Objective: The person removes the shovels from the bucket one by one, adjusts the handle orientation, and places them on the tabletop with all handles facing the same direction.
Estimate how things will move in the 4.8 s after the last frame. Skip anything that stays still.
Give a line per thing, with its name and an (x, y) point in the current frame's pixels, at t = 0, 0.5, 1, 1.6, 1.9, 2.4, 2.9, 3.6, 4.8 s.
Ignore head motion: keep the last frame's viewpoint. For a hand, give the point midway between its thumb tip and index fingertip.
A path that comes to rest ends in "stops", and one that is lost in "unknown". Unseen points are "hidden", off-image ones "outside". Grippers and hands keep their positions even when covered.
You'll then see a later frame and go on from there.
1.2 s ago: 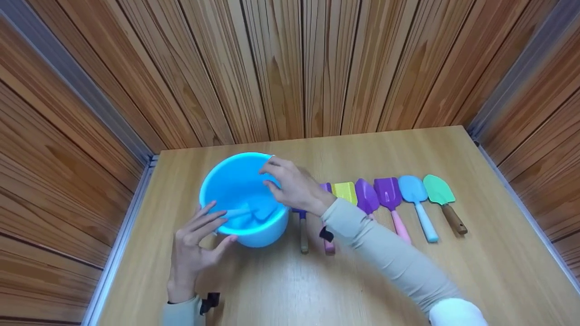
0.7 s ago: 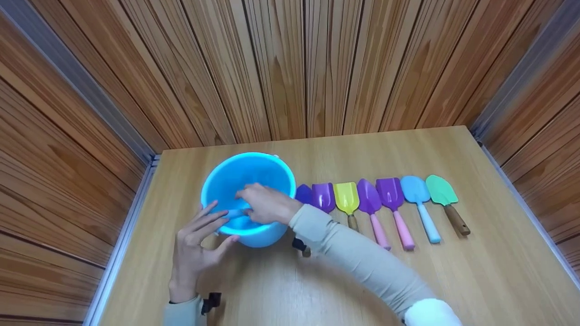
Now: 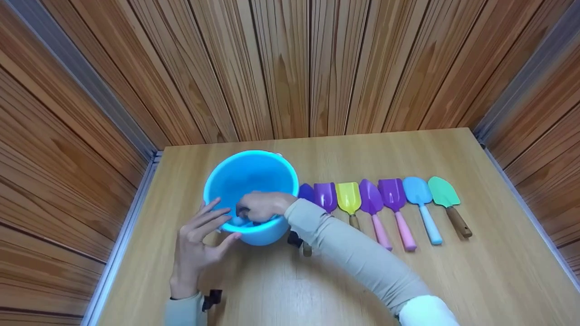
light blue shovel with triangular blade: (240, 219) (244, 214) (249, 209) (250, 195) (263, 182) (294, 164) (356, 158) (422, 159) hidden
right hand: (242, 218) (249, 222) (258, 213) (264, 201) (285, 192) (321, 178) (377, 177) (437, 178) unknown

